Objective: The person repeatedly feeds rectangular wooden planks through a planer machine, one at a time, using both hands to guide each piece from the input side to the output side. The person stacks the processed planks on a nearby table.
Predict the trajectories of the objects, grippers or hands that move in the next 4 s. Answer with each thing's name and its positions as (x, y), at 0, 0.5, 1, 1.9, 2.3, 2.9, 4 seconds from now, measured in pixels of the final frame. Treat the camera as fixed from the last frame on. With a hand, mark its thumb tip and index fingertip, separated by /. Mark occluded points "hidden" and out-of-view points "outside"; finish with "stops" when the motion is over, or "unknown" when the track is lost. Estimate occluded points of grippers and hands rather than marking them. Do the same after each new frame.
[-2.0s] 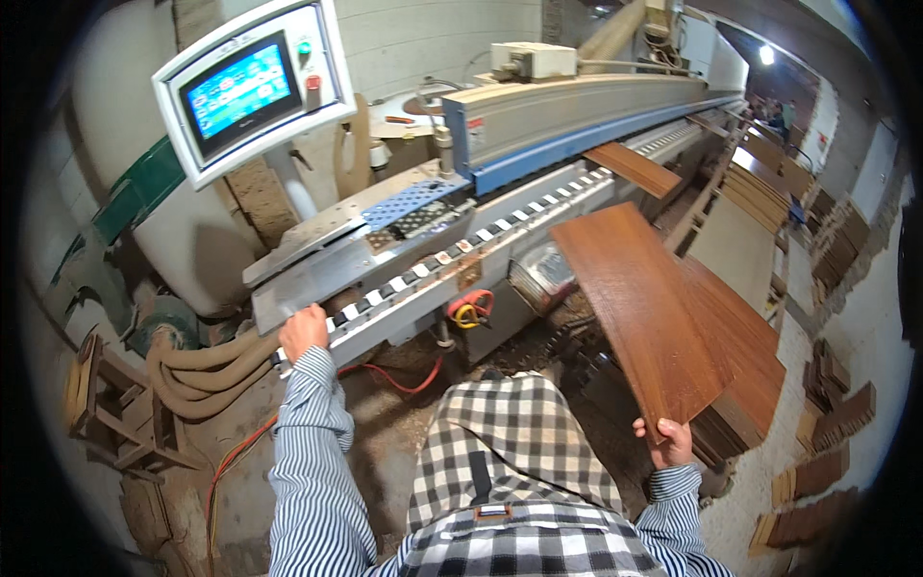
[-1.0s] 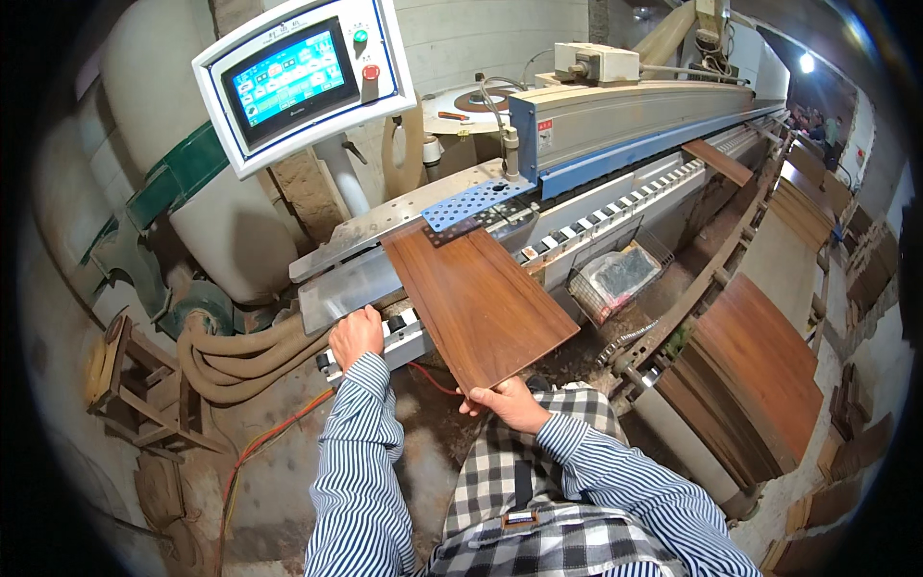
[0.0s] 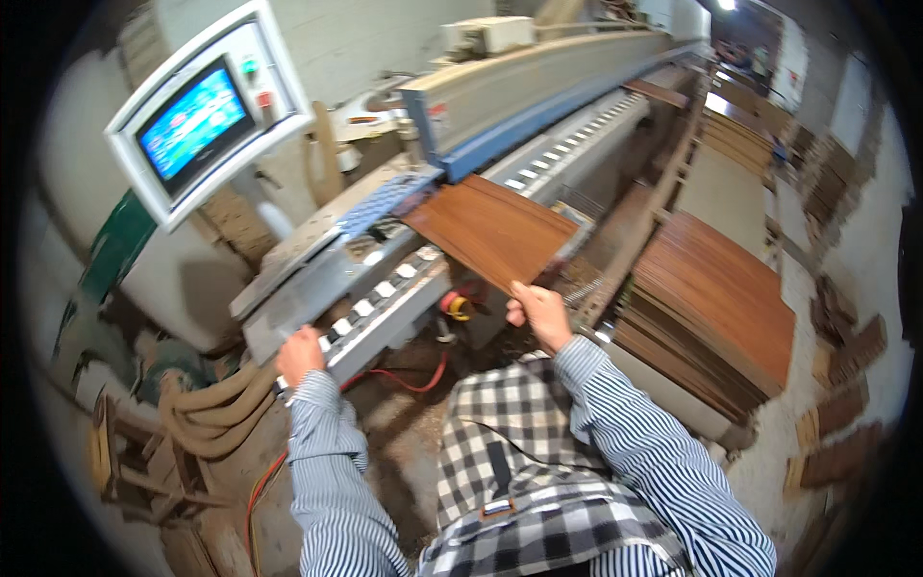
brown wooden plank: (487, 231) (615, 150) stops
brown wooden plank: (711, 310) (720, 303) (714, 297) (644, 288) (432, 299) (377, 298) (503, 224)
right hand: (517, 285)/(510, 305) (756, 390)/(780, 376) (767, 389)/(758, 388) (667, 395)/(655, 381) (505, 371)/(490, 367) (415, 369)/(422, 389) (540, 280)/(521, 300)

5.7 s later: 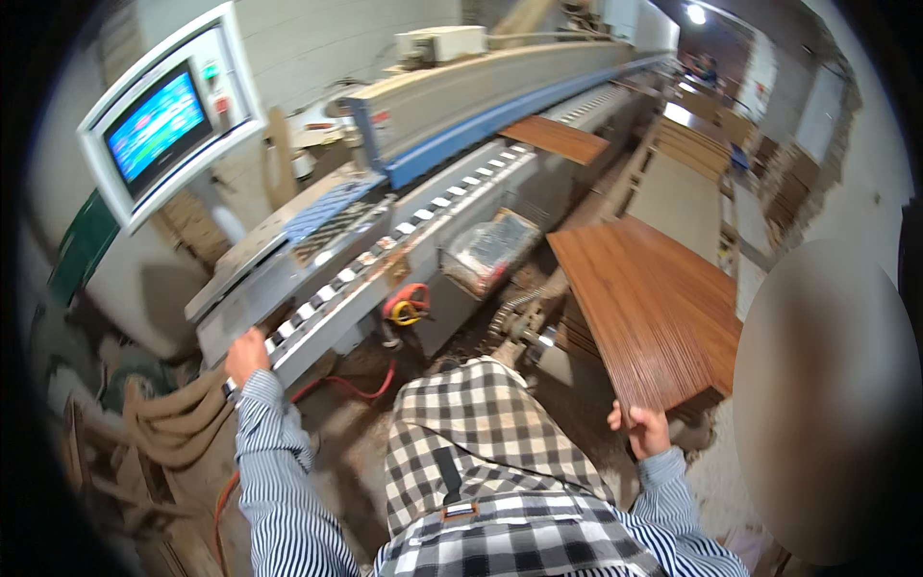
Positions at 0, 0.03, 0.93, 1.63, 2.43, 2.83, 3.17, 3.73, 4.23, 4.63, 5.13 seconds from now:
brown wooden plank: (635, 310) (628, 309) (358, 298) (383, 279) (613, 100) stops
brown wooden plank: hidden hidden (651, 306) (651, 306) (651, 306) (654, 308) (651, 296) (605, 298) (388, 295) (344, 295) (352, 287)
right hand: (638, 408)/(623, 399) (629, 411)/(616, 401) (361, 383)/(349, 379) (389, 354)/(382, 358) (545, 346)/(538, 343) (713, 391)/(725, 380) (705, 377)/(689, 385) (616, 391)/(604, 379) (441, 372)/(429, 371) (365, 367)/(373, 380) (373, 352)/(380, 368)

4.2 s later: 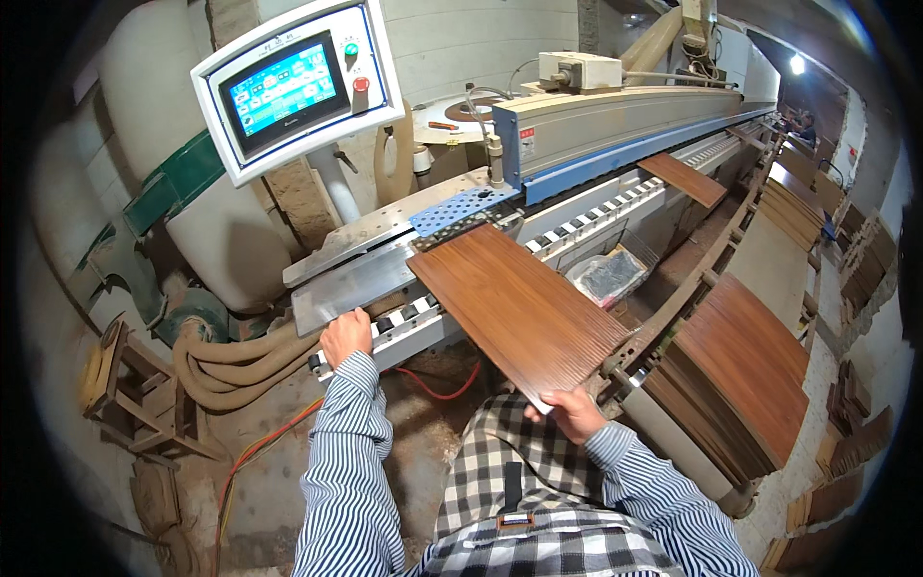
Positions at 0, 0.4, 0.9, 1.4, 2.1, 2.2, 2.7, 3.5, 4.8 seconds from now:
brown wooden plank: (516, 307) (472, 298) (483, 292) (518, 276) (610, 241) stops
brown wooden plank: (740, 372) (740, 372) (740, 372) (740, 372) (740, 372) (740, 372) (733, 367) (712, 363) (474, 294)
right hand: (547, 392)/(533, 388) (474, 370)/(476, 385) (485, 358)/(486, 374) (526, 332)/(524, 353) (679, 411)/(673, 403) (725, 443)/(729, 430) (772, 464)/(764, 462) (699, 451)/(695, 435) (480, 374)/(468, 387)

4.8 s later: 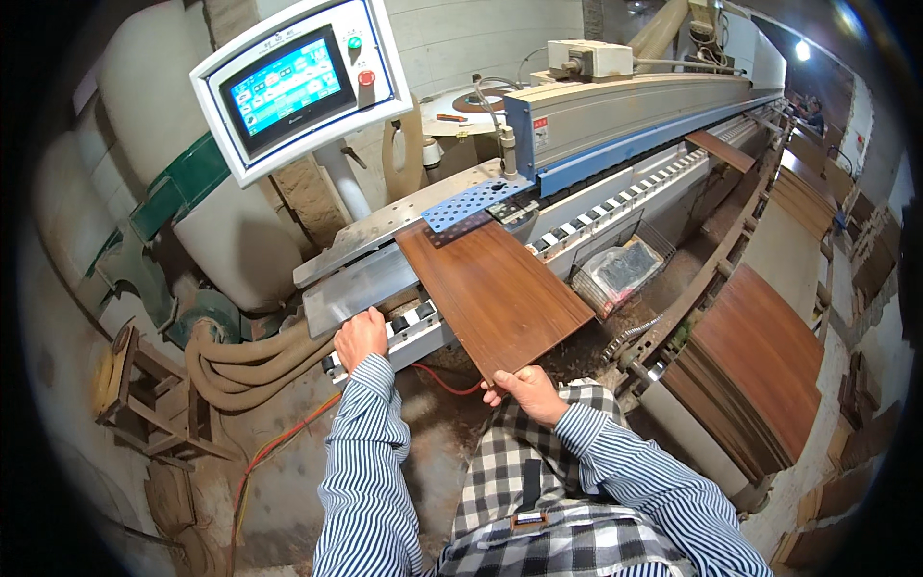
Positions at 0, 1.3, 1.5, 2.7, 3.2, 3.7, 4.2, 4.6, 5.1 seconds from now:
brown wooden plank: (492, 293) (710, 167) stops
brown wooden plank: (753, 364) (753, 364) (753, 364) (753, 343) (659, 313) (478, 306) (471, 303) (511, 282) (606, 256)
left hand: (371, 310)/(368, 326) (364, 306)/(357, 319) (358, 306)/(349, 319) (368, 307)/(365, 324) unknown
right hand: (498, 373)/(486, 387) (672, 387)/(667, 378) (748, 454)/(763, 440) (725, 389)/(713, 387) (684, 413)/(667, 405) (507, 386)/(489, 377) (481, 391)/(466, 383) (522, 365)/(508, 362) (601, 321)/(586, 338)

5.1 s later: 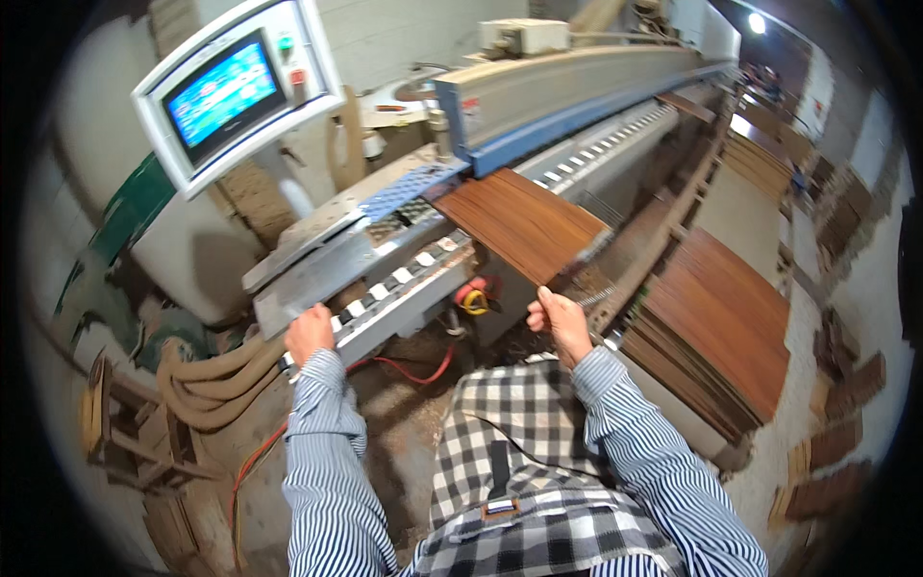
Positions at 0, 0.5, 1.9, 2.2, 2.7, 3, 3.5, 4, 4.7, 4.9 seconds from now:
brown wooden plank: (521, 225) (615, 114) (615, 114) (615, 114) (615, 114) (615, 114) (615, 114) (615, 114) (615, 114) hidden
brown wooden plank: (711, 335) (729, 335) (562, 283) (439, 280) (390, 281) (412, 272) (462, 248) (633, 160) stops
right hand: (544, 294)/(533, 313) (742, 420)/(764, 408) (624, 377)/(616, 355) (497, 353)/(487, 348) (432, 376)/(419, 369) (446, 366)/(435, 367) (489, 330)/(481, 338) (572, 292)/(555, 306) (751, 418)/(754, 417) (737, 403)/(724, 403)

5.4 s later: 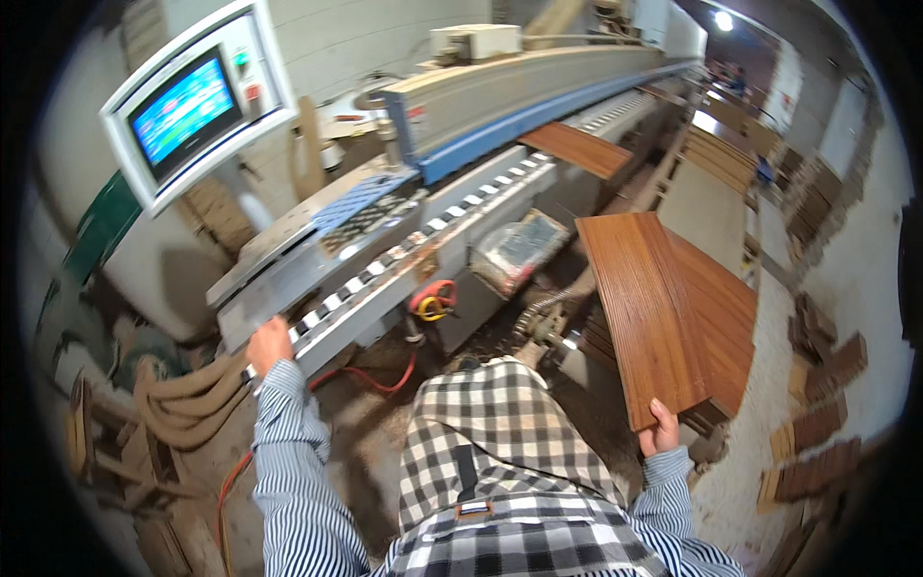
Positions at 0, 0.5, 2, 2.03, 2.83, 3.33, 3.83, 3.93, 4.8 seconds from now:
brown wooden plank: (645, 314) (406, 290) (414, 250) (419, 247) (583, 155) stops
brown wooden plank: (725, 346) (725, 346) (725, 346) (725, 346) (725, 346) (669, 319) (650, 316) (651, 317) (389, 290)
right hand: (653, 403)/(655, 382) (472, 352)/(467, 334) (455, 324)/(448, 335) (461, 318)/(454, 330) (709, 406)/(728, 396) (706, 408)/(704, 410) (657, 394)/(643, 392) (652, 389)/(640, 386) (430, 361)/(416, 369)

